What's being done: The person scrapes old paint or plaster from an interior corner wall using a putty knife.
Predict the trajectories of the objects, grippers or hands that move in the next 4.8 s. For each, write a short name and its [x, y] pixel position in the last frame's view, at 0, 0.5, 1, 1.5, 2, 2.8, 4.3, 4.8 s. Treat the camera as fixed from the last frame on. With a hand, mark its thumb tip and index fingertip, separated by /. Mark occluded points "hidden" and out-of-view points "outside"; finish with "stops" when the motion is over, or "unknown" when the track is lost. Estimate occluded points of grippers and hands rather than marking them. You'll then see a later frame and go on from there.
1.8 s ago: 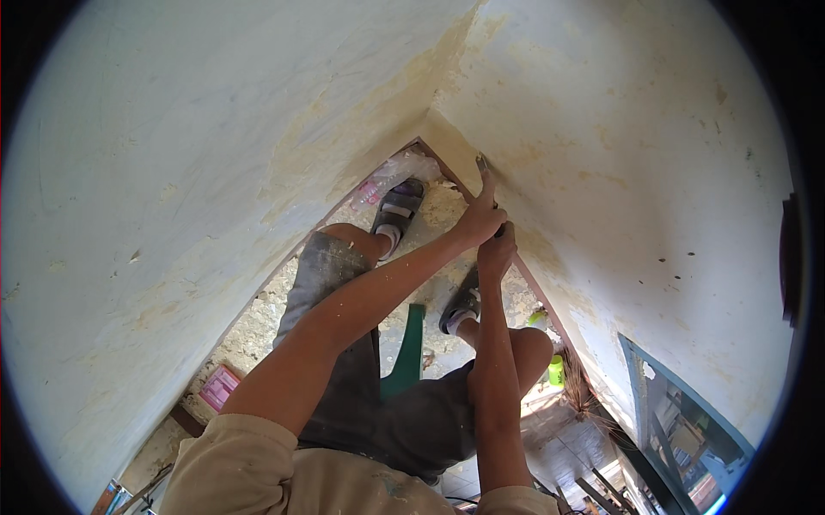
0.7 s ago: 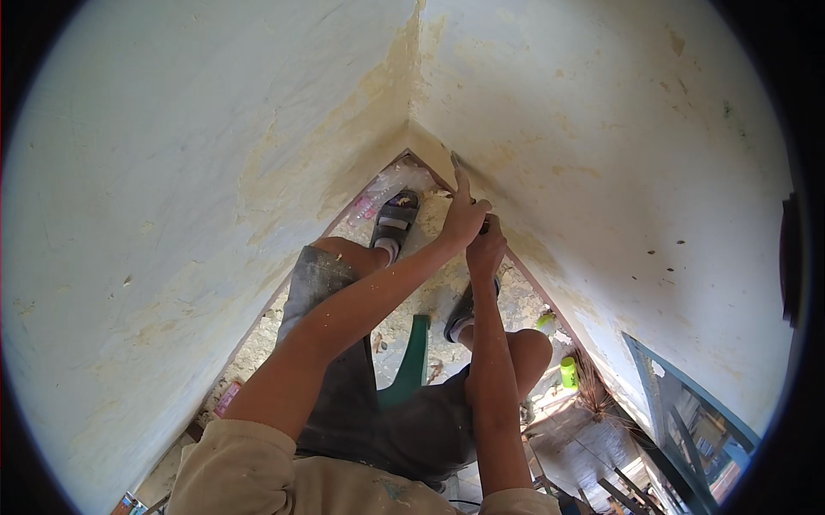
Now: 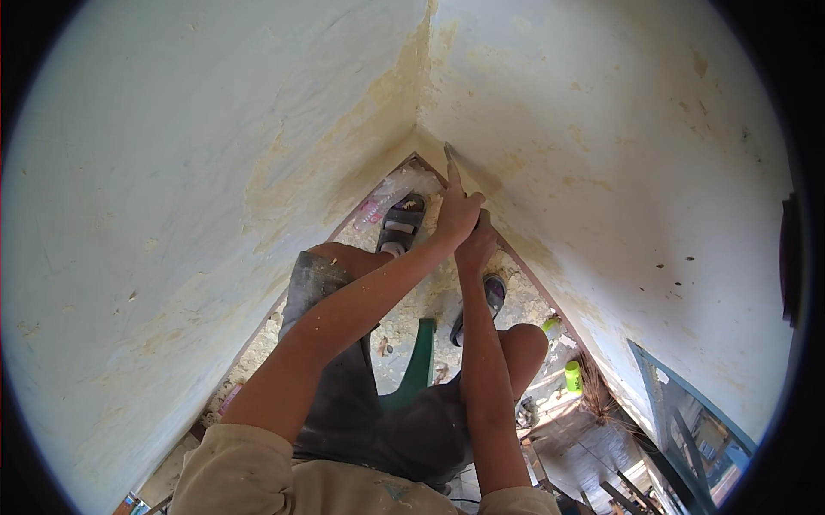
putty knife with black handle: [458, 178] [446, 170] [453, 173] [464, 187] [471, 193] [504, 227] [503, 220] [509, 226]
left hand: [476, 195]/[450, 156] [455, 176]/[445, 143] [461, 182]/[460, 150] [472, 194]/[464, 162] [487, 199]/[465, 174] [515, 237]/[502, 202] [522, 238]/[496, 199] [524, 245]/[501, 206]
right hand: [459, 214]/[472, 208] [448, 188]/[462, 192] [455, 197]/[465, 199] [458, 211]/[465, 213] [472, 220]/[479, 220] [503, 251]/[511, 246] [498, 253]/[507, 247] [508, 256]/[516, 252]

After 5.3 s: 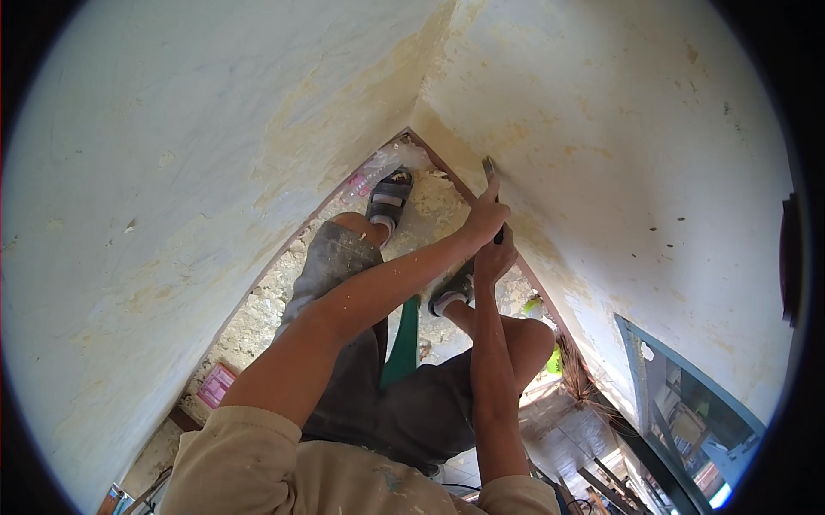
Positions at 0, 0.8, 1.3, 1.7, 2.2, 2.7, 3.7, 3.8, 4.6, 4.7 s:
putty knife with black handle: [495, 196] [489, 196] [456, 164] [436, 138] [455, 155] [438, 139] [485, 196] [491, 202] [482, 182] [475, 178]
left hand: [506, 209]/[491, 174] [500, 208]/[483, 172] [469, 172]/[462, 140] [447, 142]/[441, 119] [470, 166]/[448, 138] [454, 143]/[444, 118] [504, 212]/[479, 176] [513, 218]/[486, 184] [496, 201]/[479, 167] [487, 198]/[477, 164]
right hand: [493, 223]/[500, 220] [488, 223]/[495, 220] [455, 189]/[464, 188] [439, 163]/[450, 162] [446, 193]/[459, 188] [439, 169]/[451, 165] [480, 233]/[491, 226] [482, 244]/[493, 238] [473, 220]/[485, 216] [471, 214]/[483, 205]

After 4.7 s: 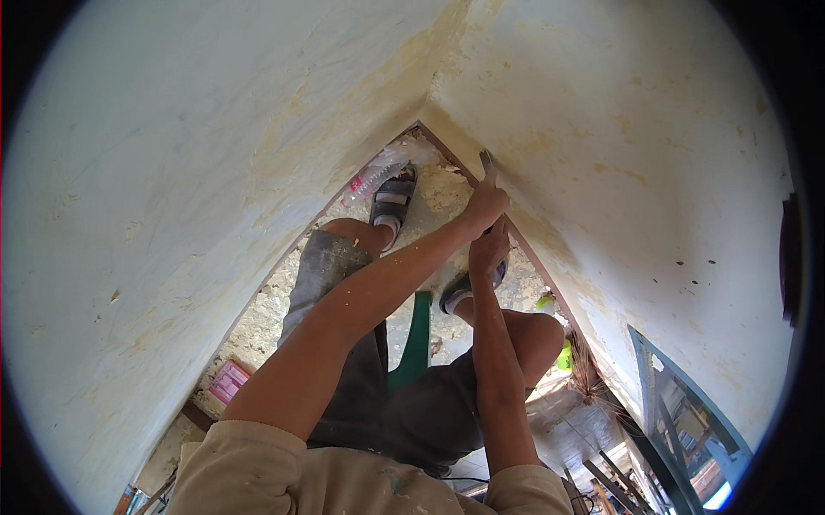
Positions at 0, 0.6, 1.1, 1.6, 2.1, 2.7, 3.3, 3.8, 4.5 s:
putty knife with black handle: [490, 178] [462, 147] [481, 184] [508, 209] [493, 187] [452, 140] [463, 154] [450, 166] [375, 172]
left hand: [503, 201]/[493, 163] [475, 158]/[481, 134] [490, 180]/[492, 171] [513, 222]/[511, 186] [506, 208]/[493, 171] [470, 154]/[461, 119] [482, 163]/[469, 133] [456, 170]/[445, 140] [322, 401]/[251, 365]
right hand: [485, 215]/[498, 205] [466, 172]/[476, 166] [475, 206]/[487, 198] [504, 232]/[512, 225] [490, 219]/[498, 211] [456, 167]/[472, 161] [462, 187]/[477, 175] [443, 174]/[449, 182] [363, 193]/[376, 184]

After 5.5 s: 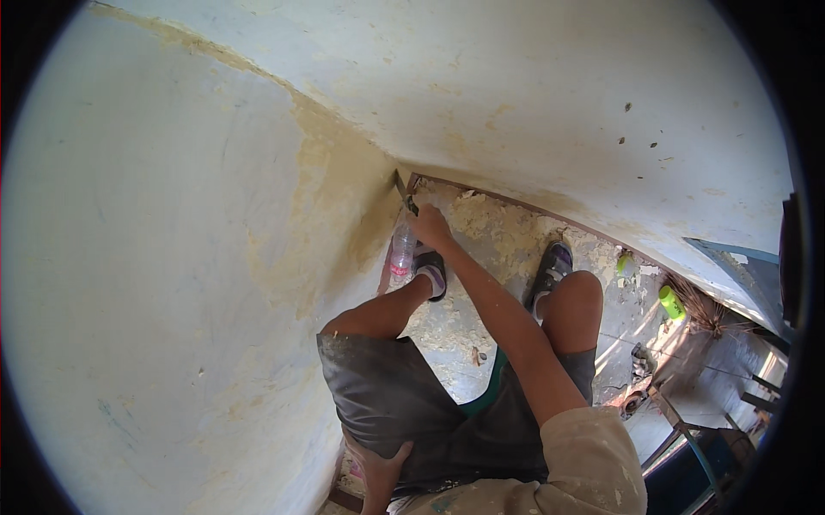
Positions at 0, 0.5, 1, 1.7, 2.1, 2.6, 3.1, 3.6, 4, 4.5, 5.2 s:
putty knife with black handle: [406, 196] [398, 208] [392, 217] [419, 206] [396, 219] [390, 231] [386, 233] [397, 225] [418, 211] [407, 215] [394, 215]
right hand: [405, 215]/[416, 216] [399, 223]/[411, 219] [390, 236]/[399, 221] [417, 218]/[421, 207] [397, 234]/[401, 222] [393, 246]/[399, 233] [385, 247]/[393, 234] [390, 239]/[399, 225] [418, 230]/[423, 209] [411, 236]/[417, 212] [403, 236]/[407, 213]

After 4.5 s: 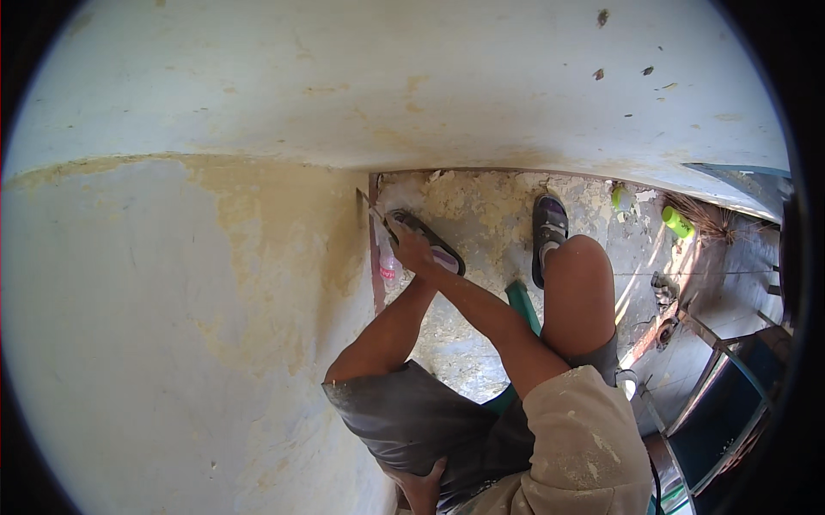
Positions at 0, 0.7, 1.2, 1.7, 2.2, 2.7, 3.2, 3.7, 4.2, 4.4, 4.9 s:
putty knife with black handle: [380, 216] [367, 220] [379, 202] [368, 196] [358, 218] [374, 201] [353, 213] [348, 205] [341, 266] [341, 261] [360, 257]
right hand: [392, 236]/[390, 210] [383, 240]/[380, 214] [382, 220]/[384, 212] [371, 211]/[375, 205] [354, 237]/[364, 224] [382, 217]/[378, 190] [355, 228]/[359, 217] [345, 220]/[352, 226] [337, 276]/[344, 266] [336, 274]/[339, 272] [344, 273]/[344, 283]

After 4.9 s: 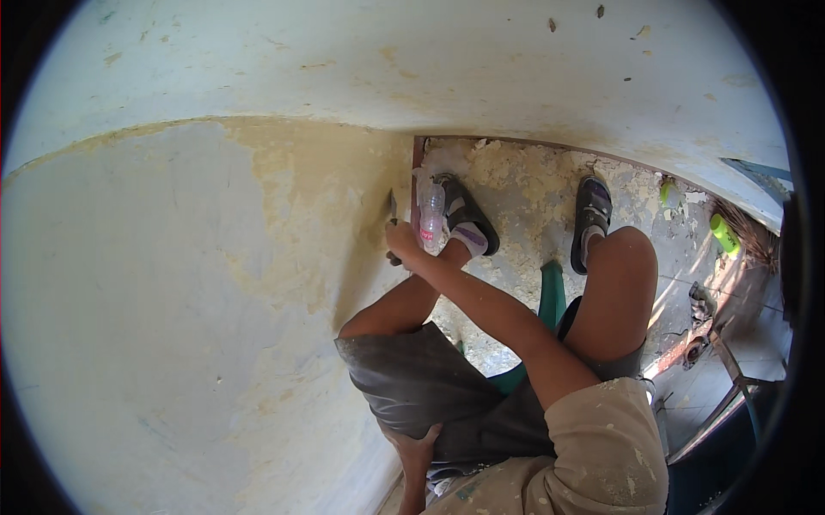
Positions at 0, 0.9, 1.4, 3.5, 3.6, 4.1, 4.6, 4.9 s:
putty knife with black handle: [393, 220] [417, 237] [383, 194] [678, 288] [682, 295] [620, 218] [514, 198] [529, 171]
green plastic chair: [511, 380] [511, 380] [511, 380] [546, 302] [548, 306] [530, 449] [535, 441] [535, 443]
right hand: [376, 233]/[376, 243] [409, 236]/[408, 243] [379, 200]/[384, 211] [669, 290]/[665, 293] [672, 295]/[669, 300] [624, 247]/[628, 246] [524, 212]/[524, 200] [541, 183]/[542, 180]

